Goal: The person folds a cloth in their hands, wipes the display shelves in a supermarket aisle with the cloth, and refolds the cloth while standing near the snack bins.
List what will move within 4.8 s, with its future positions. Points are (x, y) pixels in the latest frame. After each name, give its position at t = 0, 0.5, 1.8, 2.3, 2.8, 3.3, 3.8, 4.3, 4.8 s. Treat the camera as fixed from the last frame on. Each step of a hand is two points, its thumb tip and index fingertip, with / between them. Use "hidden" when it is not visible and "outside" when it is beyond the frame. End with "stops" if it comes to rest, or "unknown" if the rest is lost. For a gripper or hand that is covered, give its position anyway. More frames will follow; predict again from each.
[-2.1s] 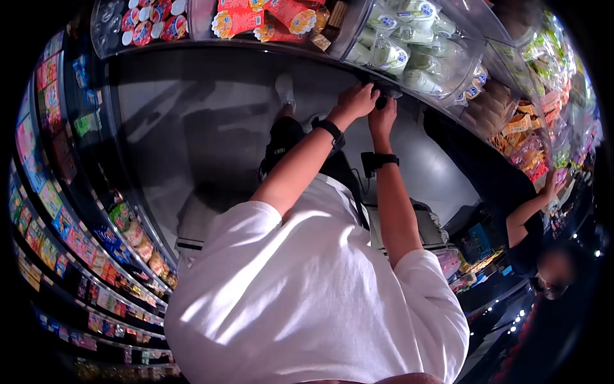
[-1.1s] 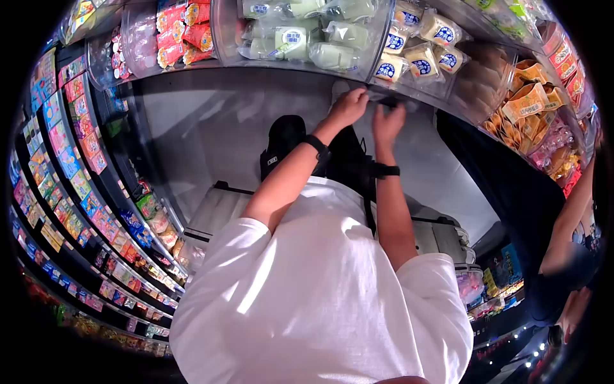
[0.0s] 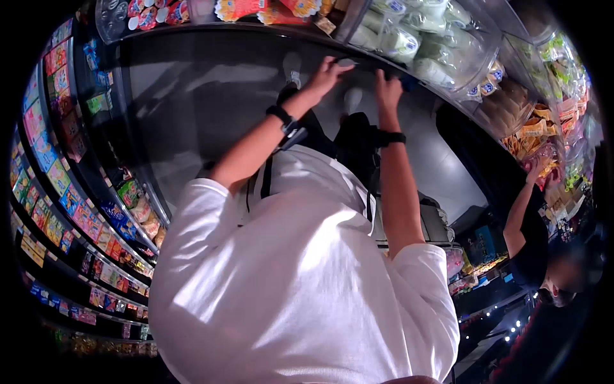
gray and blue cleaning cloth: (369, 72) (283, 44) (438, 104) (370, 72) (372, 74) (298, 50) (423, 91) (419, 90) (225, 40)
left hand: (340, 62)/(344, 63) (264, 38)/(267, 35) (418, 110)/(426, 92) (355, 78)/(356, 60) (356, 82)/(349, 60) (296, 51)/(277, 34) (415, 87)/(407, 84) (408, 81)/(413, 81) (209, 33)/(212, 29)
right hand: (377, 69)/(382, 78) (271, 55)/(282, 47) (452, 105)/(446, 109) (367, 82)/(376, 78) (364, 77)/(373, 78) (306, 69)/(307, 60) (417, 100)/(420, 90) (414, 98)/(415, 92) (232, 57)/(231, 40)

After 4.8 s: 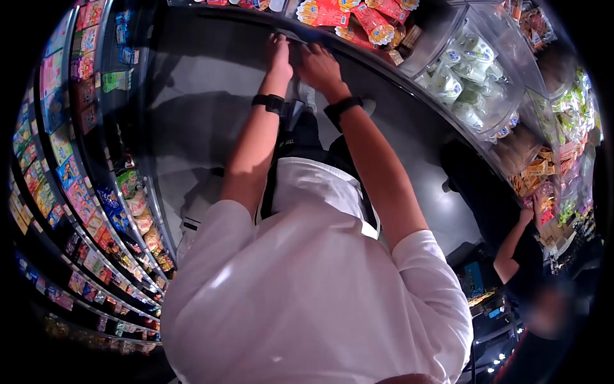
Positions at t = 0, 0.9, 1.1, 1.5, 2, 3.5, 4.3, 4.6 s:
gray and blue cleaning cloth: (296, 44) (429, 115) (399, 95) (274, 39) (269, 32) (345, 64) (453, 132) (430, 113)
left hand: (281, 32)/(282, 30) (415, 115)/(412, 103) (389, 96)/(385, 82) (251, 36)/(247, 26) (264, 33)/(260, 39) (330, 68)/(329, 64) (442, 132)/(439, 129) (420, 112)/(417, 107)
right hand: (300, 62)/(302, 45) (431, 120)/(435, 114) (404, 105)/(412, 99) (286, 56)/(290, 39) (254, 42)/(263, 31) (346, 78)/(350, 78) (445, 134)/(448, 136) (427, 118)/(429, 120)

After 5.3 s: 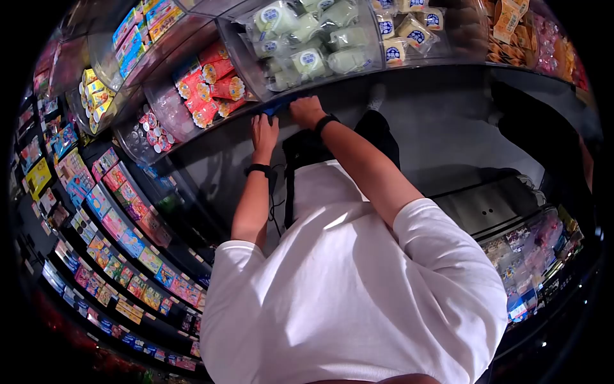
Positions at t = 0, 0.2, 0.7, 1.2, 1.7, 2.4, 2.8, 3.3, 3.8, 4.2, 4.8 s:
gray and blue cleaning cloth: (279, 106) (330, 91) (417, 71) (398, 81) (462, 66) outside (484, 27) (477, 20) (478, 4) (480, 27) (481, 31)
left hand: (277, 116)/(270, 117) (323, 98)/(313, 99) (407, 81)/(400, 76) (383, 98)/(386, 89) (427, 86)/(450, 68) (482, 19)/outside (485, 58)/(485, 55) (470, 50)/(467, 49) (475, 28)/(468, 20) (473, 54)/(467, 48) (480, 57)/(475, 44)
right hand: (294, 114)/(296, 113) (345, 98)/(345, 97) (420, 86)/(422, 80) (403, 90)/(406, 86) (468, 78)/(480, 77) outside (486, 25)/(487, 16) (493, 30)/(492, 24) (486, 9)/(486, 1) (490, 40)/(491, 30) (489, 33)/(490, 23)

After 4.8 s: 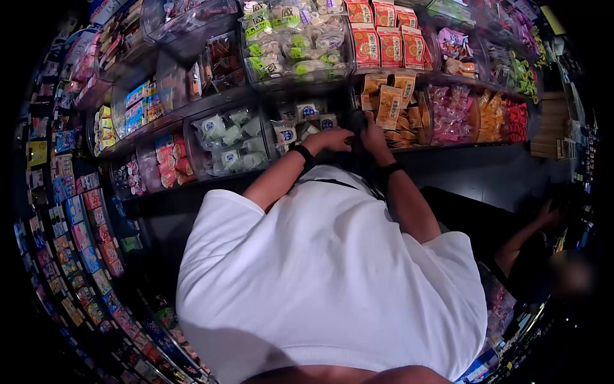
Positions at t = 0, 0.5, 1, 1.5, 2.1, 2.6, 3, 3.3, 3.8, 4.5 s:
gray and blue cleaning cloth: (355, 127) (353, 111) (358, 131) (358, 127) (354, 102) (360, 122) (354, 134) (355, 140) (360, 147) (363, 147)
left hand: (350, 149)/(350, 139) (345, 131)/(352, 105) (348, 152)/(358, 134) (350, 149)/(356, 131) (346, 112)/(353, 95) (346, 137)/(353, 123) (340, 154)/(347, 143) (379, 303)/(385, 275) outside (453, 364)/outside
right hand: (362, 126)/(366, 117) (356, 109)/(361, 105) (361, 134)/(365, 131) (358, 132)/(366, 128) (354, 100)/(360, 98) (361, 120)/(363, 113) (359, 140)/(361, 132) (365, 139)/(365, 131) (369, 149)/(361, 136) (373, 150)/(365, 138)

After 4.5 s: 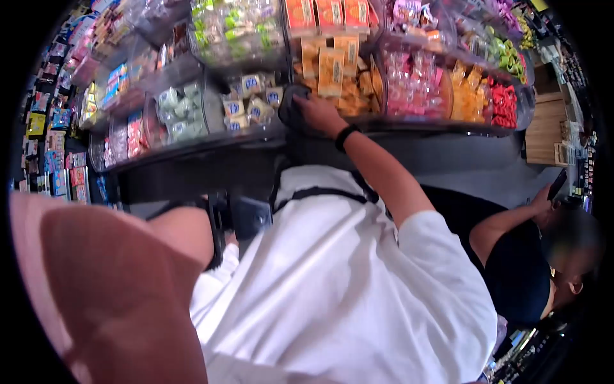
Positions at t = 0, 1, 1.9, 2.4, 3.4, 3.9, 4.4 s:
gray and blue cleaning cloth: (295, 108) (294, 72) (298, 75) (322, 82) (376, 85) (373, 76) (373, 71)
right hand: (306, 110)/(297, 98) (294, 83)/(293, 73) (303, 86)/(295, 78) (332, 88)/(325, 83) (387, 76)/(385, 68) (384, 69)/(382, 63) (383, 62)/(382, 57)

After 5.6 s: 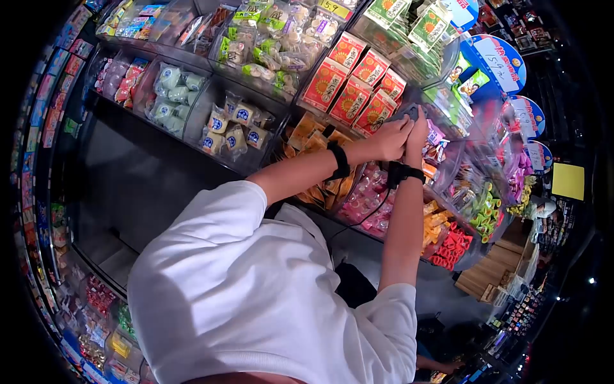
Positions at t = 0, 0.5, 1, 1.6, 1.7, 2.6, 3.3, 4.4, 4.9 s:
gray and blue cleaning cloth: (407, 117) (406, 114) (412, 109) (442, 154) (451, 172) (461, 163) (413, 224) (418, 204) (412, 218)
left hand: (399, 146)/(409, 119) (394, 140)/(405, 110) (402, 126)/(409, 101) (421, 168)/(443, 155) (428, 185)/(448, 174) (453, 185)/(462, 162) (399, 239)/(401, 225) (403, 225)/(414, 203) (397, 225)/(398, 220)
right hand: (409, 115)/(421, 104) (400, 105)/(410, 115) (403, 105)/(415, 110) (437, 147)/(452, 145) (447, 167)/(465, 168) (459, 162)/(467, 151) (408, 222)/(417, 219) (414, 204)/(420, 198) (416, 214)/(421, 209)

